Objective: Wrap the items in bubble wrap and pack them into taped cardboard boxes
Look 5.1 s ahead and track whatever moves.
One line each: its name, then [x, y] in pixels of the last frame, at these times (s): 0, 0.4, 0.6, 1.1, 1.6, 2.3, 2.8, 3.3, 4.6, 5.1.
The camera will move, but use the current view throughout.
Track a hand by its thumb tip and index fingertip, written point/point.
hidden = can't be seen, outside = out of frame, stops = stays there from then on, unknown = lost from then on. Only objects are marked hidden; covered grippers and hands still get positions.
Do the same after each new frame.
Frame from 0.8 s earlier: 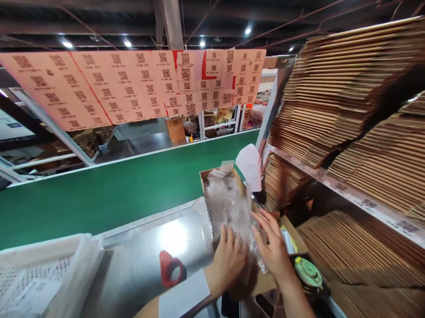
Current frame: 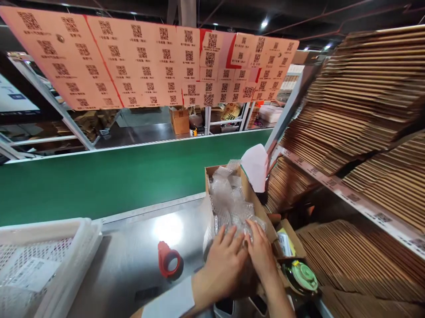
large bubble wrap sheet: [231, 205] [231, 213] [230, 211] [231, 216] [231, 211] [237, 218] [253, 208] [262, 206] [237, 184] [234, 185]
left hand: [243, 250]/[245, 239] [218, 172]/[217, 167] [215, 163]/[215, 164] [225, 184]/[225, 184] [225, 160]/[226, 163] [208, 191]/[203, 176] [210, 202]/[213, 197] [247, 225]/[231, 179] [225, 175]/[207, 155] [214, 186]/[216, 164]
right hand: [247, 231]/[241, 219] [224, 253]/[232, 230] [227, 256]/[226, 237] [228, 258]/[223, 241] [229, 257]/[224, 240] [256, 219]/[252, 215] [280, 197]/[276, 197] [296, 212]/[291, 206] [248, 212]/[251, 189] [228, 230]/[225, 224]

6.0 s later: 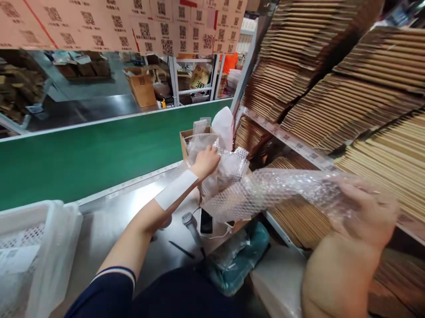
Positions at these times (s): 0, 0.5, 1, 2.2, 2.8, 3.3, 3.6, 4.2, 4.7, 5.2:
small black rectangular item: [149, 239] [149, 239] [149, 239] [128, 237] [132, 237] [131, 236] [133, 237] [131, 241] [137, 244] [136, 239]
narrow bubble wrap strip: [279, 190] [150, 231] [77, 296] [118, 270] [121, 270] [118, 269] [119, 269] [113, 272] [117, 271] [119, 264]
large bubble wrap sheet: [222, 166] [224, 176] [224, 176] [224, 176] [224, 176] [224, 176] [224, 176] [224, 176] hidden hidden
left hand: [216, 160]/[219, 163] [170, 231]/[178, 220] outside/[80, 299] [130, 283]/[128, 267] [122, 288]/[126, 270] [121, 288]/[126, 271] [122, 288]/[126, 270] [109, 258]/[109, 244] [112, 264]/[121, 251] [123, 284]/[129, 269]

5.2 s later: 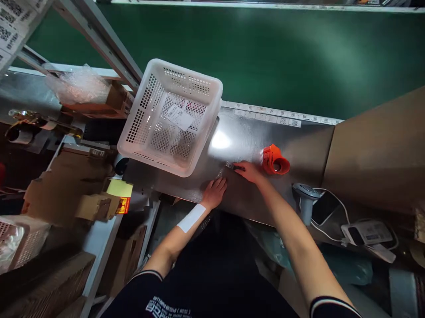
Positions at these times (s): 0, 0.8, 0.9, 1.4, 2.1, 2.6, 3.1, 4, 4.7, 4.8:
small black rectangular item: [236, 167] [225, 170] [226, 170] [228, 175] [222, 177] [218, 186] [226, 177] [218, 181] [224, 175] [225, 174]
narrow bubble wrap strip: [224, 176] [221, 176] [221, 175] [222, 176] [214, 186] [209, 191] [217, 183] stops
left hand: [224, 191]/[228, 185] [225, 193]/[226, 185] [223, 191]/[224, 181] [220, 184]/[224, 175] [215, 204]/[221, 199] [216, 203]/[221, 198] [215, 200]/[220, 191] [213, 194]/[215, 181] [210, 206]/[215, 199] [211, 206]/[216, 198]
right hand: [235, 170]/[231, 165] [230, 174]/[227, 171] [230, 174]/[227, 172] [227, 177]/[226, 174] [222, 180]/[222, 177] [219, 187]/[217, 185] [225, 179]/[223, 176] [218, 181]/[220, 182] [220, 182]/[223, 177] [221, 181]/[223, 175]

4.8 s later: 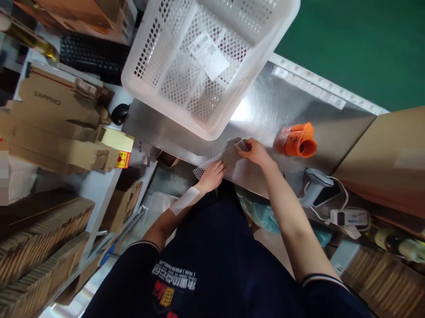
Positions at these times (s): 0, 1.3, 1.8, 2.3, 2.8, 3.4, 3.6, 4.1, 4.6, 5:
small black rectangular item: [243, 146] [220, 159] [218, 160] [218, 157] [216, 162] [234, 160] [252, 156] [338, 165] [345, 172] [315, 164]
narrow bubble wrap strip: [230, 155] [213, 164] [208, 168] [212, 164] [213, 164] [234, 160] [252, 155] [340, 166] [345, 172] [314, 166]
left hand: [221, 176]/[228, 169] [204, 173]/[204, 165] [203, 171]/[200, 173] [211, 166]/[208, 170] [212, 164]/[208, 168] [239, 158]/[236, 154] [259, 152]/[258, 152] [353, 177]/[330, 159] [375, 170]/[341, 160] [365, 173]/[335, 160]
right hand: [237, 153]/[241, 147] [216, 163]/[221, 156] [216, 162]/[218, 156] [218, 159]/[221, 147] [213, 165]/[215, 157] [237, 159]/[234, 156] [264, 167]/[258, 157] [334, 179]/[345, 149] [368, 181]/[339, 178] [321, 163]/[308, 153]

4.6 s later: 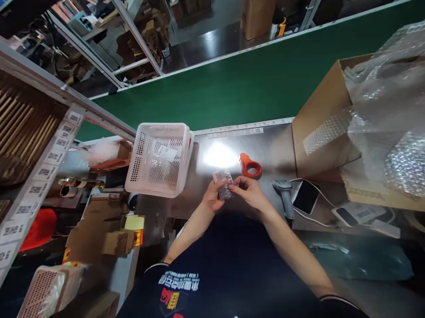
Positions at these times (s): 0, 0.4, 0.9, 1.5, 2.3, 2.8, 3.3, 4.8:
orange tape dispenser: [250, 166] [250, 166] [239, 167] [247, 198] [250, 206] [261, 196] [258, 171] hidden
small black rectangular item: [224, 185] [226, 185] hidden hidden hidden [210, 180] [225, 178] hidden
narrow bubble wrap strip: [224, 185] [226, 186] [204, 184] [218, 192] [217, 192] [210, 184] [226, 182] hidden
left hand: [229, 178]/[225, 179] [231, 181]/[227, 179] [208, 177]/[203, 177] [213, 182]/[228, 185] [219, 195]/[230, 185] [222, 198]/[216, 179] [236, 188]/[229, 175] unknown
right hand: [227, 186]/[233, 188] [233, 181]/[235, 177] [235, 173]/[239, 176] [248, 213]/[251, 209] [248, 223]/[250, 218] [260, 212]/[267, 209] [250, 175]/[255, 176] unknown

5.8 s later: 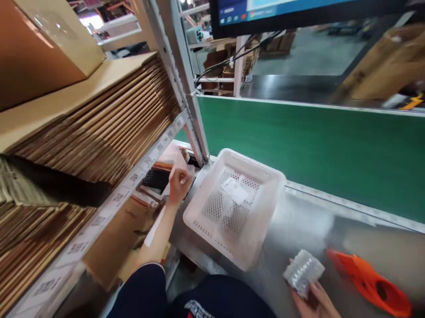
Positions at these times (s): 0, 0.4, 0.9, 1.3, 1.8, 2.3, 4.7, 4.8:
narrow bubble wrap strip: [303, 272] outside outside outside outside outside hidden outside
clear bubble wrap pouch: [181, 166] [287, 284] outside outside outside outside hidden outside
left hand: [193, 175]/[189, 176] outside outside outside outside outside/[341, 317] outside/[254, 271] outside/[281, 289]
right hand: [308, 282]/[303, 272] outside outside outside outside outside unknown

